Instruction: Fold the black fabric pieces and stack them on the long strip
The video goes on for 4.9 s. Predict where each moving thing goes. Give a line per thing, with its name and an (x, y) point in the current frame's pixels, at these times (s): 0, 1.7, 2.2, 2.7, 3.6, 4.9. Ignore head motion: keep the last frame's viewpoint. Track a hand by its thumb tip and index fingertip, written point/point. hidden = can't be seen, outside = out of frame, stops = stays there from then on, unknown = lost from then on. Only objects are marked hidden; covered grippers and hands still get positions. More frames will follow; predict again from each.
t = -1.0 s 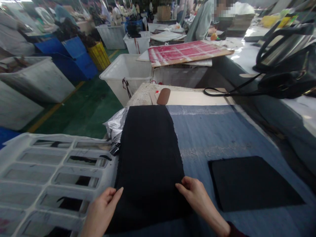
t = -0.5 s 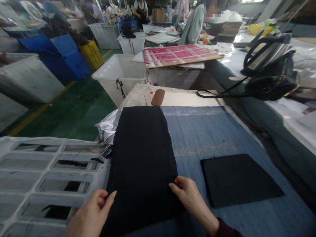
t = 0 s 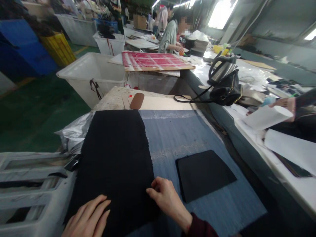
black fabric piece: (115, 207) (116, 218) (116, 218) hidden hidden hidden
black fabric piece: (203, 174) (218, 197) (169, 229) (114, 234) (111, 222) (114, 219)
right hand: (150, 189)/(153, 191) (218, 207)/(216, 205) (194, 227)/(182, 214) (145, 191)/(152, 200) (146, 188)/(152, 196) (149, 187)/(151, 193)

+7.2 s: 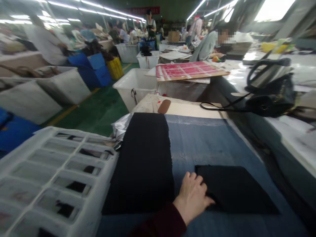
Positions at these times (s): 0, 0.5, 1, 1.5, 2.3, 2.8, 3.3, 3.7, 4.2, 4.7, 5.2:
black fabric piece: hidden hidden (146, 208) (141, 197) (140, 195) (139, 195) (140, 194) (139, 195) (139, 187) stops

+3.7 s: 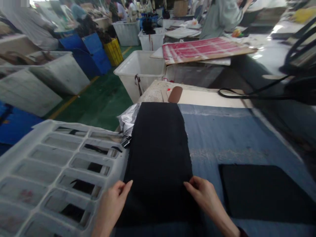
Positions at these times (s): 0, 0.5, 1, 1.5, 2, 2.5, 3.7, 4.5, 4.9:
black fabric piece: (159, 201) (159, 193) (160, 195) (160, 195) (160, 195) (160, 195) hidden hidden hidden
black fabric piece: (264, 192) (264, 192) (277, 199) (283, 198) (301, 199) hidden (163, 207) (161, 202) (158, 200)
left hand: (132, 182)/(127, 194) (162, 197)/(164, 187) (168, 197)/(166, 185) (241, 207)/(248, 199) (243, 195)/(248, 187) (292, 219)/(279, 205) (133, 189)/(132, 195) (129, 184)/(129, 192) (130, 185)/(128, 190)
right hand: (187, 182)/(191, 192) (189, 185)/(191, 191) (246, 199)/(245, 196) (260, 200)/(252, 199) outside unknown

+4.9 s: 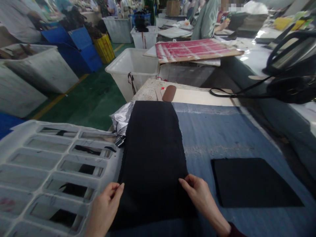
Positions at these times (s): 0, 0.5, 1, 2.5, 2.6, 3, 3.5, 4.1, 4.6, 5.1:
black fabric piece: (251, 183) (251, 183) (251, 183) (259, 185) (260, 186) (312, 193) (261, 207) (191, 226) (154, 206) (153, 203)
left hand: (123, 185)/(121, 190) (124, 185)/(121, 190) (121, 184)/(121, 192) (192, 200)/(197, 190) (202, 199)/(208, 191) (227, 184)/(231, 180) outside/(284, 203) (159, 215)/(159, 203) (123, 189)/(121, 197) (122, 187)/(120, 196)
right hand: (180, 178)/(185, 189) (181, 178)/(185, 188) (179, 180)/(184, 190) (239, 184)/(233, 183) (241, 184)/(233, 183) outside/(305, 191) unknown

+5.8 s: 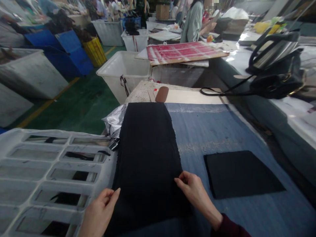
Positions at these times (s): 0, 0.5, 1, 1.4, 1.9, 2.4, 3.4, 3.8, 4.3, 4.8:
black fabric piece: (239, 174) (239, 174) (249, 175) (253, 174) (262, 174) (232, 184) (152, 211) (148, 206) (149, 206) (151, 203)
right hand: (178, 178)/(180, 184) (201, 177)/(203, 180) (225, 174)/(224, 174) (230, 172)/(225, 172) (270, 168)/(261, 171) unknown

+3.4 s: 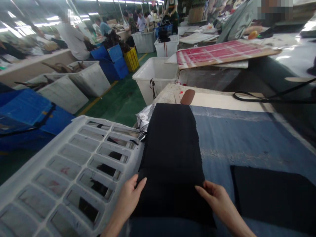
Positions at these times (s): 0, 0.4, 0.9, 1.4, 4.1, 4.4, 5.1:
black fabric piece: (171, 196) (169, 193) (169, 194) (170, 191) (191, 198) (191, 198) hidden
black fabric piece: (274, 196) (274, 196) (274, 196) (274, 196) hidden outside (188, 213)
left hand: (146, 178)/(143, 185) (145, 174)/(140, 184) (146, 173)/(142, 182) (147, 174)/(141, 183) (245, 195)/(252, 196) outside (164, 199)/(165, 190)

